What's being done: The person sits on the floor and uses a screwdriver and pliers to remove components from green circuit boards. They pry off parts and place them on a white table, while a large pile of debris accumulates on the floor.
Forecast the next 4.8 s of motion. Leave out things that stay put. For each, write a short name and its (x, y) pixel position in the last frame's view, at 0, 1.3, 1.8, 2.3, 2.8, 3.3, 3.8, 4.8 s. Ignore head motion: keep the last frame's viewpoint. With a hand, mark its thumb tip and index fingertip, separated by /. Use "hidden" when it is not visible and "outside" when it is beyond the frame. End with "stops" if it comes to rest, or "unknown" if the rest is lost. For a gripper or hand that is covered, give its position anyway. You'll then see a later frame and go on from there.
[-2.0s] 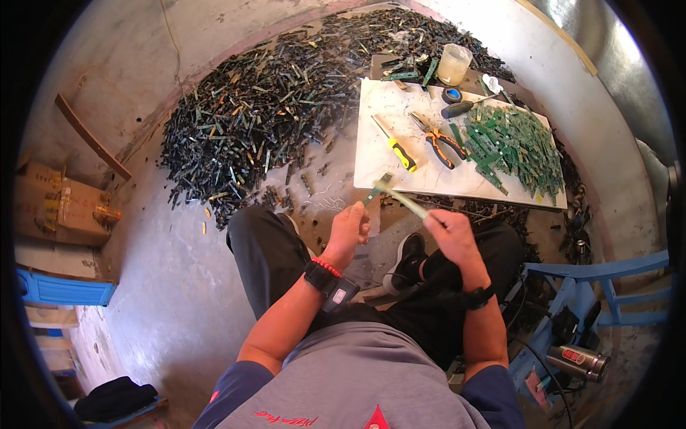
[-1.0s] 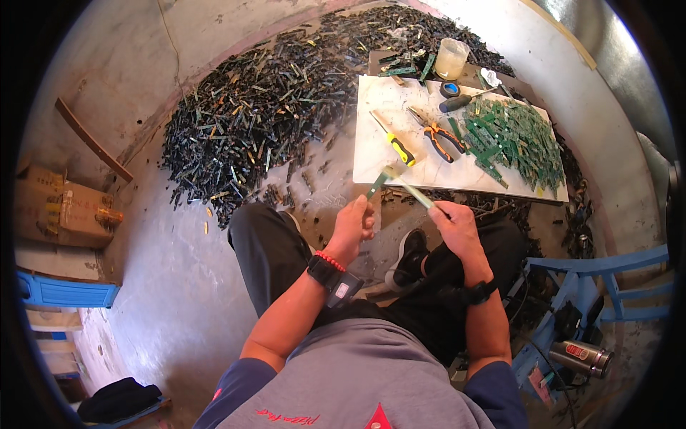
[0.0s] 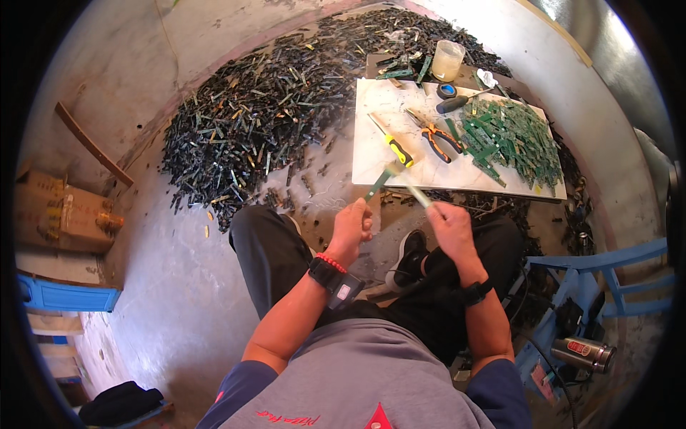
pale green toothbrush: (414, 191) (411, 192) (407, 197) (405, 198) (411, 194) (411, 196) (407, 202) (405, 205)
left hand: (361, 199)/(369, 211) (362, 200)/(367, 213) (364, 200)/(369, 213) (363, 200)/(370, 214) (365, 200)/(370, 214) (369, 201)/(375, 216) (374, 202)/(379, 217) (376, 204)/(379, 219)
right hand: (429, 209)/(431, 213) (426, 212)/(430, 217) (421, 214)/(425, 218) (421, 217)/(425, 222) (425, 213)/(430, 221) (425, 218)/(432, 227) (423, 222)/(430, 230) (420, 226)/(429, 234)

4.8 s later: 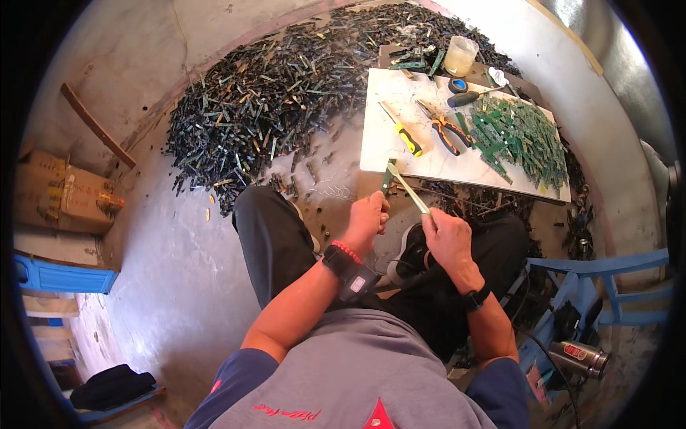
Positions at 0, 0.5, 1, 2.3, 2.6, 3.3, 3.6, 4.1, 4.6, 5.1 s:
pale green toothbrush: (412, 193) (416, 185) (410, 189) (403, 170) (395, 170) (386, 203) (435, 166) (401, 192) (395, 193) (405, 187)
green circuit board strip: (387, 178) (388, 175) (385, 177) (403, 185) (393, 185) (397, 225) (377, 199) (371, 180) stops
left hand: (382, 191)/(385, 206) (383, 190)/(385, 206) (380, 191)/(380, 207) (393, 197)/(395, 216) (393, 204)/(397, 226) (383, 216)/(385, 237) (355, 198)/(364, 220) (356, 180)/(368, 200) stops
right hand: (426, 215)/(435, 224) (428, 205)/(436, 210) (423, 212)/(432, 219) (403, 200)/(401, 203) (399, 200)/(395, 201) (411, 220)/(407, 223) (443, 190)/(440, 190) (423, 207)/(423, 208) (415, 207)/(415, 210) (422, 202)/(423, 208)

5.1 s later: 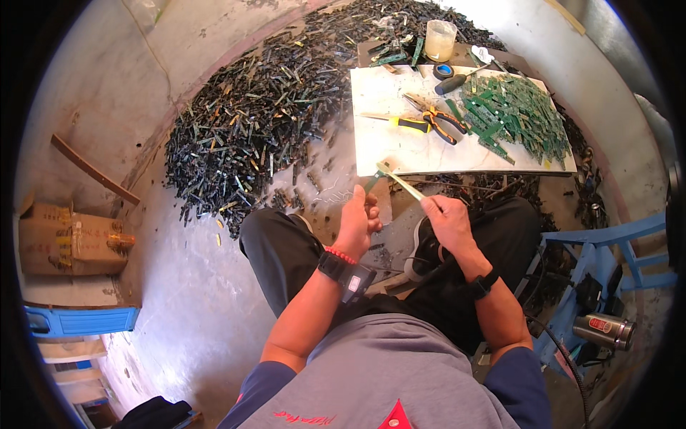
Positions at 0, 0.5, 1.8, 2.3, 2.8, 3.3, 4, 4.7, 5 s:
pale green toothbrush: (407, 187) (424, 177) (431, 180) (426, 182) (448, 150) (465, 47) (446, 35) stops
green circuit board strip: (373, 181) (378, 179) (384, 174) (384, 174) (386, 174) (382, 193) (385, 197) (373, 203) (373, 205)
orange and black pliers: (433, 115) (433, 115) (433, 115) (433, 115) (433, 115) (433, 115) (427, 107) (459, 112) (465, 148)
left hand: (357, 184)/(374, 201) (360, 187)/(372, 201) (373, 190)/(376, 198) (373, 188)/(378, 198) (372, 193)/(378, 203) (367, 209)/(374, 220) (369, 210)/(375, 222) (359, 217)/(365, 227) (360, 218)/(366, 227)
right hand: (426, 200)/(428, 205) (437, 192)/(438, 202) (444, 192)/(446, 195) (441, 191)/(442, 192) (461, 171)/(456, 163) (478, 58)/(470, 57) (417, 121)/(420, 107) (457, 123)/(465, 130) (485, 159)/(456, 155)

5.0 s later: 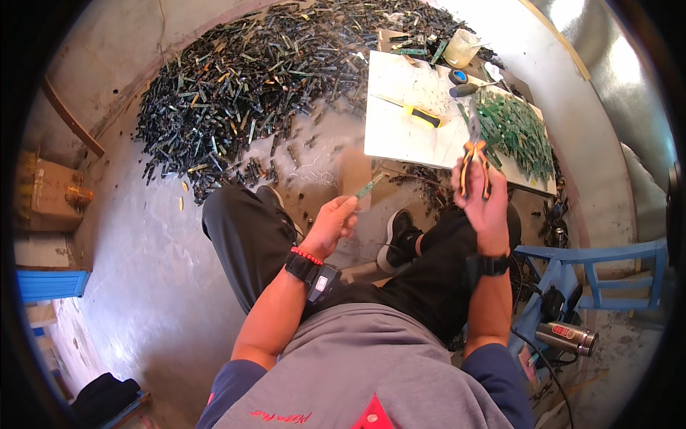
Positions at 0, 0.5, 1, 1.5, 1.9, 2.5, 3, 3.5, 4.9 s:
green circuit board strip: (369, 187) (378, 189) (375, 192) (379, 194) (381, 197) (381, 194) (380, 195) (380, 196) hidden
orange and black pliers: (474, 150) (413, 230) (419, 204) (417, 199) (419, 201) (411, 217) (419, 202) stops
right hand: (492, 164)/(464, 155) (406, 256)/(401, 244) (433, 215)/(432, 187) (431, 206)/(429, 184) (435, 207)/(430, 185) (412, 231)/(407, 220) (430, 214)/(432, 187) (434, 202)/(433, 185) (430, 216)/(429, 189)

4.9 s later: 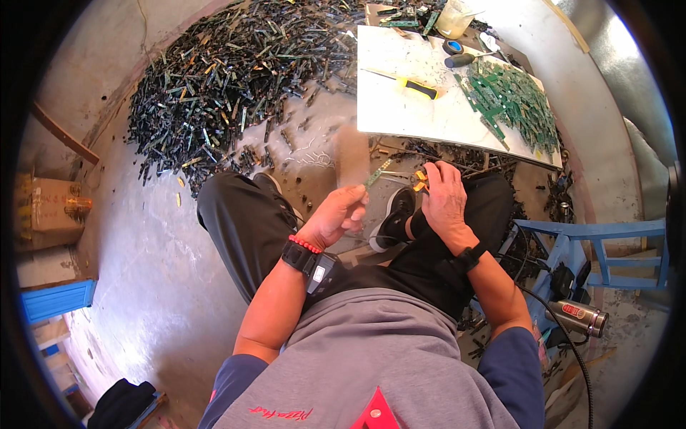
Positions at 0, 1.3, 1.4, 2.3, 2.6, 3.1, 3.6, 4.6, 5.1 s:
orange and black pliers: (419, 180) (409, 198) (408, 199) (416, 183) (416, 184) (411, 190) (397, 212) (407, 191) (402, 194)
right hand: (431, 193)/(429, 164) (409, 215)/(407, 208) (412, 215)/(413, 200) (422, 199)/(428, 170) (424, 197)/(428, 172) (418, 202)/(423, 188) (389, 227)/(387, 236) (410, 205)/(418, 189) (407, 206)/(415, 199)

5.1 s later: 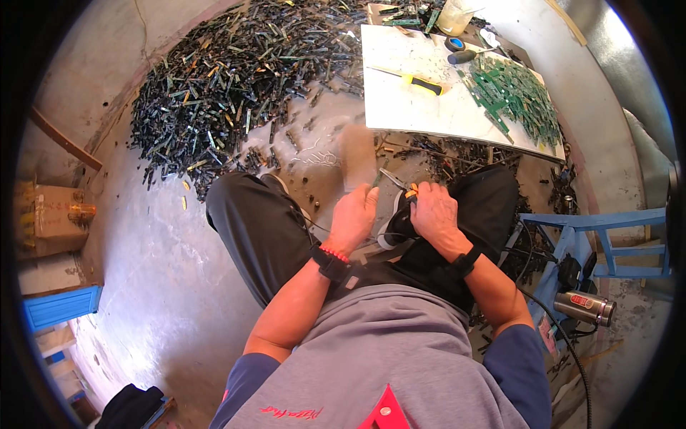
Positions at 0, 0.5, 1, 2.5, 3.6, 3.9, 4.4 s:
green circuit board strip: (376, 181) (378, 167) (378, 170) (378, 166) (394, 186) (399, 196) hidden
orange and black pliers: (411, 190) (412, 204) (412, 192) (412, 200) (426, 174) (432, 174) (538, 123)
left hand: (376, 190)/(369, 196) (367, 180)/(371, 195) (367, 182)/(372, 198) (362, 178)/(369, 195) (374, 193)/(376, 213) (379, 199)/(380, 220) (368, 192)/(371, 213)
right hand: (415, 202)/(423, 194) (404, 219)/(400, 225) (412, 207)/(419, 197) (403, 211)/(399, 222) (410, 180)/(407, 191) (419, 180)/(419, 189) (523, 114)/(515, 121)

